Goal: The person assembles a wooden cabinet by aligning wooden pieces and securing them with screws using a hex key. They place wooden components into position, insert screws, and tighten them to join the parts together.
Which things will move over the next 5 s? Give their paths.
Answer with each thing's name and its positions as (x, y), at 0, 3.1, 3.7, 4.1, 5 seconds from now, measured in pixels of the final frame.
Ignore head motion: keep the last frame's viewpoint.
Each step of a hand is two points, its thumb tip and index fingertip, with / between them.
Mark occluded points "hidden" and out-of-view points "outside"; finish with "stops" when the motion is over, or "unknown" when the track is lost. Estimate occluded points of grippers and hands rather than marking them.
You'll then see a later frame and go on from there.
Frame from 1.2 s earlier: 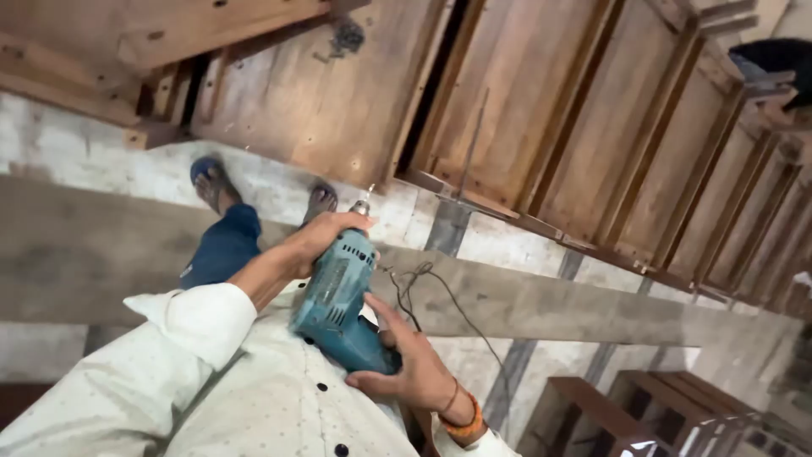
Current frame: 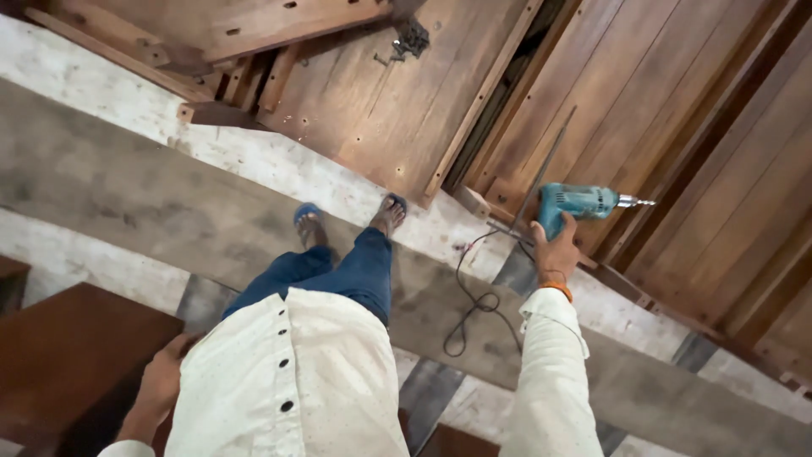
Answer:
teal electric drill: (574, 206) hidden hidden (677, 285) (677, 285)
wooden rail with two legs: (292, 25) (292, 25) (292, 25) (292, 25) (356, 64)
left hand: (202, 348)/(199, 337) (248, 354)/(224, 357) (252, 350)/(229, 349) (238, 347)/(213, 343) (275, 103)/(230, 91)

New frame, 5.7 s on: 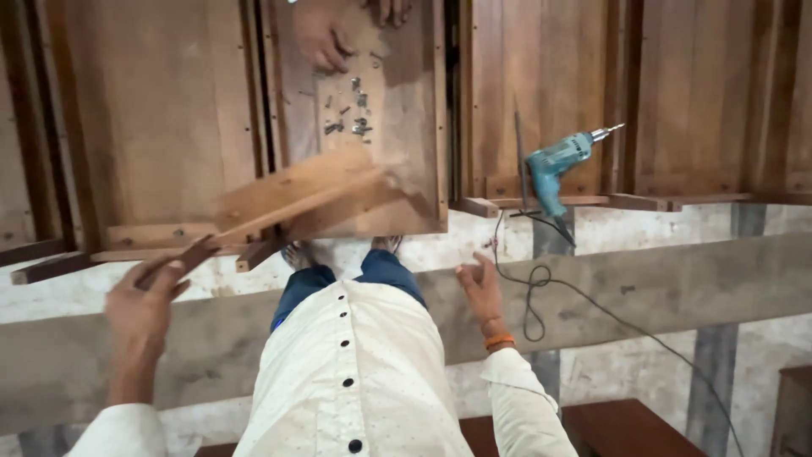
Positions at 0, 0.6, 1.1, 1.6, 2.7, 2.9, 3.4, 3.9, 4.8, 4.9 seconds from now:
wooden rail with two legs: (298, 197) (379, 260) (378, 258) (375, 246) (408, 238) (409, 234) stops
left hand: (170, 264)/(165, 256) (281, 295)/(275, 281) (287, 274)/(272, 273) (286, 262)/(275, 249) (333, 248)/(325, 245) (331, 239)/(323, 236) (331, 234)/(318, 239) stops
right hand: (460, 270)/(474, 255) (463, 279)/(477, 266) (451, 274)/(464, 269) (443, 260)/(450, 250) (462, 251)/(469, 243) (463, 248)/(472, 241) (468, 245)/(485, 240) (475, 240)/(483, 238) (474, 240)/(485, 236) (467, 241)/(472, 237)

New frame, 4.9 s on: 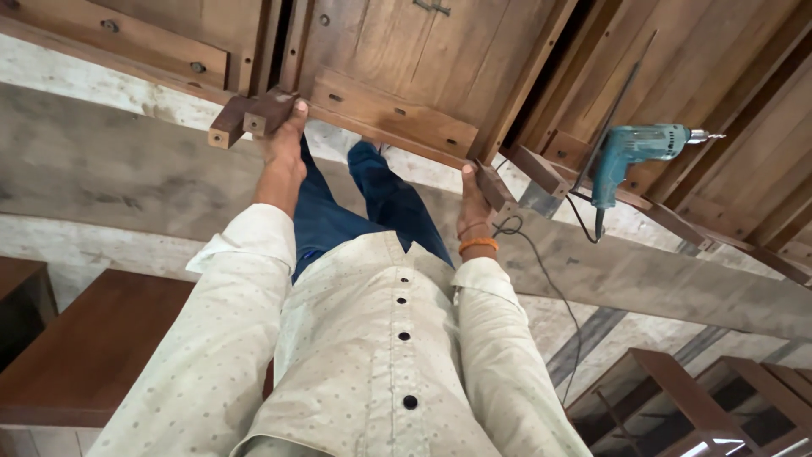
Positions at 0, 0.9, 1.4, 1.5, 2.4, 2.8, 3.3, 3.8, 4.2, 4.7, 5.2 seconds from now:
left hand: (304, 103)/(278, 99) (308, 108)/(280, 105) (299, 112)/(279, 116) (297, 113)/(278, 113) (297, 117)/(274, 116) (293, 116)/(275, 111) (298, 115)/(274, 112) (304, 112)/(284, 117) (308, 116)/(288, 116) (309, 115)/(289, 115) (308, 110)/(302, 118)

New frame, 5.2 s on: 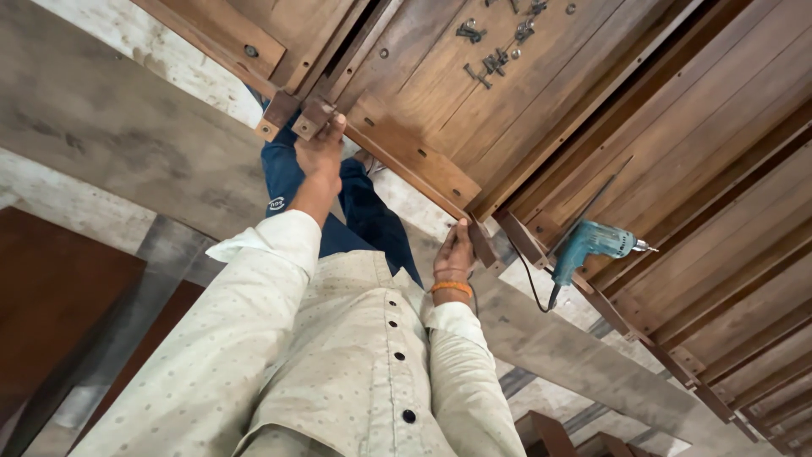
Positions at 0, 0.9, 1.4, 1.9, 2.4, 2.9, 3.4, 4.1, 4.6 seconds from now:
wooden rail with two legs: (412, 161) (422, 138) (423, 123) stops
dark metal screw: hidden hidden (505, 66) (446, 132) (448, 131) (448, 130) (443, 132) stops
left hand: (345, 120)/(335, 123) (396, 138)/(394, 150) (399, 121)/(399, 128) (400, 119)/(400, 122) stops
right hand: (465, 222)/(472, 220) (488, 30)/(497, 1) (488, 61)/(490, 56) (440, 128)/(440, 122) (440, 122)/(439, 119) (437, 123)/(439, 109) (429, 124)/(433, 109) stops

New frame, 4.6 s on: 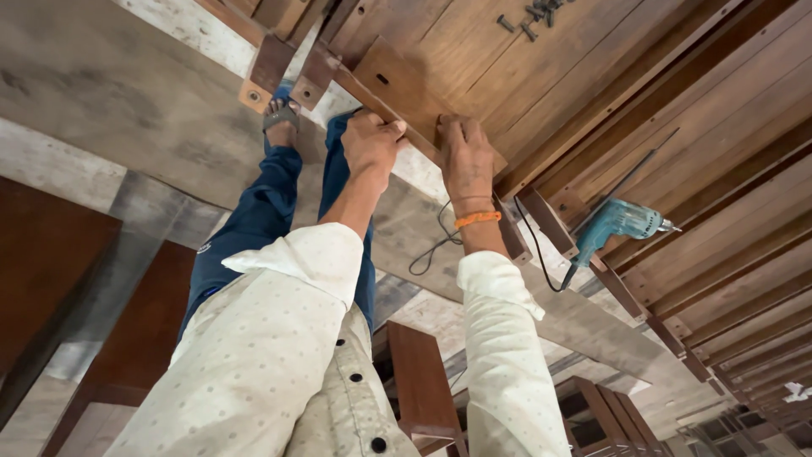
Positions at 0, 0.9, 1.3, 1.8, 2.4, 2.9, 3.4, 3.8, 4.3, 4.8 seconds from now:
wooden rail with two legs: (426, 121) (450, 140) (456, 139) (434, 140) (417, 136) stops
long T-handle hex key: (622, 182) (622, 182) (622, 182) (676, 209) (573, 366) (338, 247) (347, 226) (346, 220) (222, 234) (160, 237)
left hand: (401, 123)/(400, 118) (405, 127)/(413, 127) (425, 133)/(421, 138) (404, 135)/(402, 136) (393, 128)/(392, 140) (388, 130)/(392, 145) (389, 130)/(392, 140) (390, 132)/(394, 147) stops
right hand: (441, 134)/(444, 120) (548, 165)/(554, 159) (591, 233)/(605, 239) (621, 246)/(641, 233) (639, 433)/(644, 410) (482, 288)/(488, 274) (483, 272)/(492, 259) (504, 261)/(509, 255) (447, 264)/(471, 248) (455, 261)/(442, 243)

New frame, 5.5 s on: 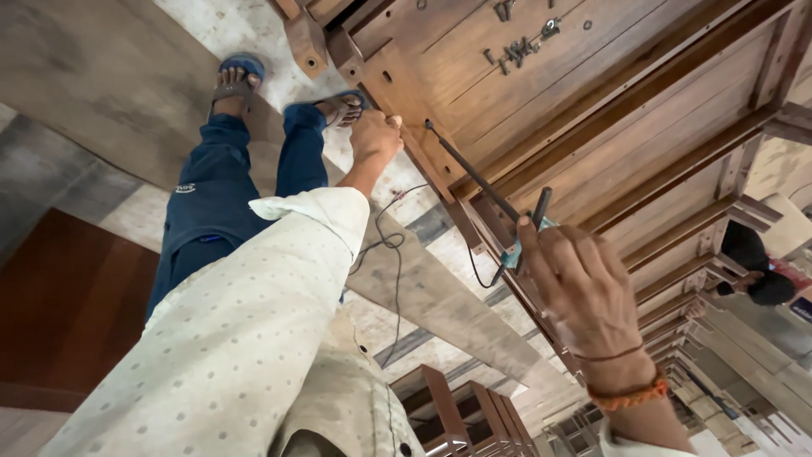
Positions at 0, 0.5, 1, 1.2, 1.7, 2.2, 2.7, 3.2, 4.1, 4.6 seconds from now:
right hand: (532, 253)/(527, 223) (524, 253)/(532, 216) (527, 250)/(519, 227) (522, 239)/(519, 212) (521, 229)/(537, 194) (531, 255)/(525, 224) (508, 257)/(527, 216) (524, 247)/(518, 221) (533, 247)/(534, 235) (538, 214)/(535, 195)

